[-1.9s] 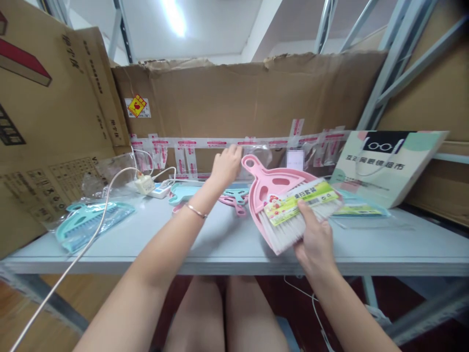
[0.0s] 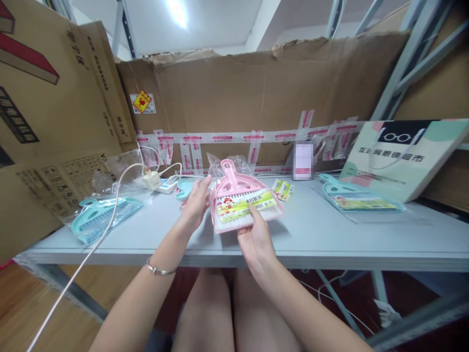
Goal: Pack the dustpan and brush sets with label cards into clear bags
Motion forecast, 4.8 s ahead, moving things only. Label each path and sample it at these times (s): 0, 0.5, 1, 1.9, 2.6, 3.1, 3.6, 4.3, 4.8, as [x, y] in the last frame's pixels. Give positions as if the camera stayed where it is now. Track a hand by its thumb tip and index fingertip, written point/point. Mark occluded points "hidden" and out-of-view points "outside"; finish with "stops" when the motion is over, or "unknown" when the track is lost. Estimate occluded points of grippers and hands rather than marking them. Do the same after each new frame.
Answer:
pink dustpan and brush set: [240, 198] [234, 195] [230, 199] [234, 200] [232, 192] [237, 189] [239, 199] stops
yellow-green label card: [245, 204] [237, 200] [230, 203] [234, 201] [230, 192] [239, 202] [244, 219] [250, 207] [241, 200]
clear plastic bag: [233, 181] [234, 188] [229, 193] [234, 196] [232, 196] [237, 196] [239, 202] stops
left hand: [212, 178]/[212, 177] [231, 206]/[228, 193] [218, 208]/[218, 199] [225, 207]/[225, 193] [216, 202]/[213, 207] [228, 232]/[216, 183] [217, 218]/[213, 190] [227, 215]/[241, 217] [223, 221]/[229, 207]
right hand: [250, 202]/[253, 196] [240, 199]/[244, 193] [252, 195]/[252, 190] [250, 204]/[249, 197] [243, 209]/[243, 196] [255, 208]/[254, 206] [258, 206]/[255, 203] [260, 208]/[260, 207] [261, 209]/[261, 208]

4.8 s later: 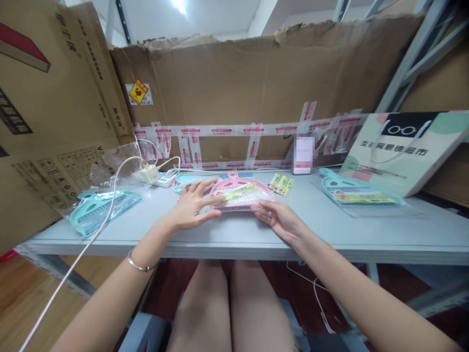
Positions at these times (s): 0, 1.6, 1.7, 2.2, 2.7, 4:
pink dustpan and brush set: [236, 192] [230, 186] [229, 187] [324, 168] [363, 186] [363, 188]
yellow-green label card: [238, 193] [230, 204] [229, 204] [321, 175] [365, 192] [368, 195]
clear plastic bag: [236, 195] [230, 191] [229, 192] [324, 173] [364, 190] [367, 193]
teal dustpan: [189, 183] [189, 183] [189, 183] [189, 183] [189, 183] [188, 165]
left hand: [219, 214]/[226, 199] [213, 216]/[213, 202] [214, 214]/[213, 203] [215, 210]/[213, 208] [214, 207]/[212, 208] [145, 145]/[147, 138]
right hand: [258, 202]/[258, 201] [252, 201]/[253, 197] [252, 200]/[253, 200] [347, 175]/[348, 180] [381, 185]/[399, 191] [407, 169]/[420, 156]

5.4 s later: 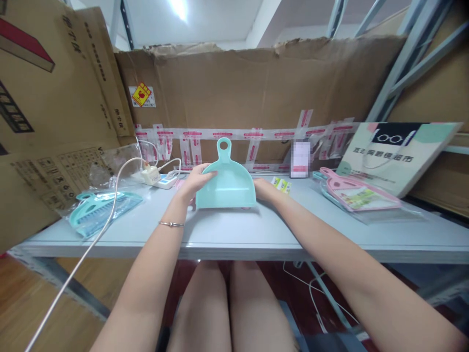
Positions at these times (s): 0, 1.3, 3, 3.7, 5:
teal dustpan: [226, 183] [240, 195] [230, 202] [230, 201] [227, 178]
teal hand brush: hidden [239, 198] [230, 204] [230, 203] [228, 181]
yellow-green label card: [281, 184] [281, 184] [278, 186] [279, 183] [233, 176]
left hand: [219, 174]/[219, 170] [238, 182]/[240, 182] [227, 181]/[220, 188] [226, 180]/[218, 187] [221, 165]/[222, 173]

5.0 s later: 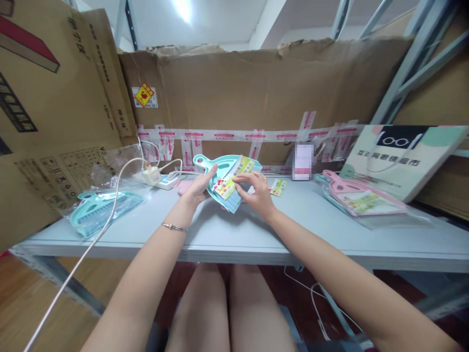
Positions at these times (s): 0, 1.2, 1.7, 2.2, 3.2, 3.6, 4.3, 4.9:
teal dustpan: [228, 180] [236, 182] [234, 184] [234, 186] [284, 207] [270, 264] [262, 239] [252, 233]
teal hand brush: [229, 182] [238, 183] [235, 185] [236, 187] [287, 209] [273, 266] [263, 244] [254, 236]
yellow-green label card: [234, 177] [243, 181] [241, 183] [240, 184] [295, 208] [278, 262] [267, 246] [259, 238]
clear plastic bag: [121, 164] [122, 161] [124, 163] [123, 168] [221, 170] [233, 198] [233, 203] [239, 201]
left hand: [222, 166]/[223, 174] [126, 150]/[122, 148] [142, 163]/[139, 166] [145, 176]/[137, 178] [211, 187]/[206, 178] [211, 197]/[213, 199] [210, 212]/[219, 200] [218, 223]/[229, 215]
right hand: [237, 185]/[235, 180] [243, 178]/[243, 174] [241, 180]/[240, 176] [241, 182]/[240, 177] [292, 206]/[287, 198] [280, 250]/[277, 243] [271, 241]/[277, 232] [261, 235]/[261, 226]

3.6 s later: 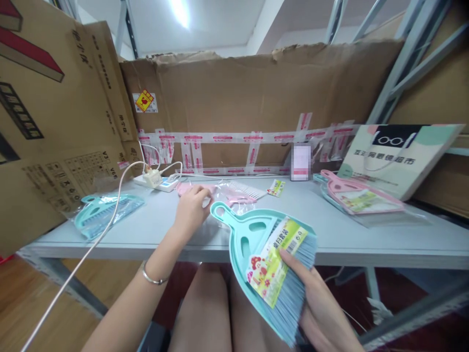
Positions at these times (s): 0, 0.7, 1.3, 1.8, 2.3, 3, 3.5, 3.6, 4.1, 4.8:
teal dustpan: [267, 262] [260, 239] [251, 232] [248, 226] [243, 217] [224, 205] [235, 214] [232, 212] [228, 214] [226, 208]
teal hand brush: [270, 264] [261, 243] [252, 235] [249, 229] [244, 220] [225, 208] [235, 217] [232, 215] [227, 217] [225, 211]
yellow-green label card: [276, 260] [265, 245] [257, 237] [248, 239] [241, 231] [225, 213] [228, 217] [226, 218] [217, 209] [222, 219]
clear plastic bag: [231, 198] [231, 203] [236, 201] [241, 203] [235, 201] [222, 193] [227, 199] stops
left hand: [211, 198]/[212, 200] [209, 212]/[218, 201] [217, 223]/[227, 215] [225, 232]/[239, 227] [213, 216]/[218, 208] [213, 216]/[208, 205] [211, 216]/[209, 207] [209, 214]/[206, 204] [198, 208]/[198, 204] [205, 212]/[207, 212]
right hand: [277, 249]/[276, 242] [268, 239]/[275, 231] [258, 234]/[259, 225] [248, 231]/[252, 220] [245, 224]/[252, 215] [248, 210]/[249, 208] [245, 191]/[243, 192] [244, 191]/[243, 192] [246, 199]/[243, 197] [248, 199]/[252, 200]

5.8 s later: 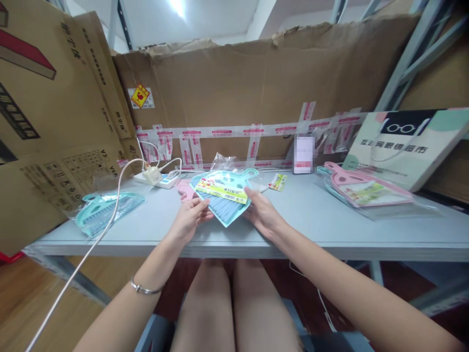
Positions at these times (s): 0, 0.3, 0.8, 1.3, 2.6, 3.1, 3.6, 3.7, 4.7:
teal dustpan: [226, 193] [223, 194] [223, 197] [229, 194] [233, 198] [229, 190] [226, 184] [226, 183] [339, 159]
teal hand brush: [225, 196] [222, 197] [223, 200] [228, 197] [234, 201] [230, 193] [226, 187] [226, 186] [340, 162]
yellow-green label card: [222, 191] [219, 191] [221, 196] [228, 194] [240, 199] [234, 193] [231, 199] [230, 200] [346, 170]
clear plastic bag: [227, 185] [225, 186] [227, 187] [229, 189] [233, 201] [230, 193] [226, 190] [226, 189] [341, 165]
left hand: [216, 200]/[212, 205] [213, 201]/[209, 204] [214, 203]/[207, 212] [223, 203]/[219, 209] [215, 228]/[212, 191] [211, 204]/[211, 206] [208, 207]/[194, 185] [208, 208]/[201, 189] [203, 202]/[204, 197]
right hand: [244, 189]/[243, 186] [251, 192]/[250, 191] [254, 197]/[250, 196] [241, 205]/[247, 195] [260, 206]/[263, 210] [252, 220]/[264, 188] [246, 198]/[246, 195] [247, 198]/[247, 197] [386, 168]/[388, 180]

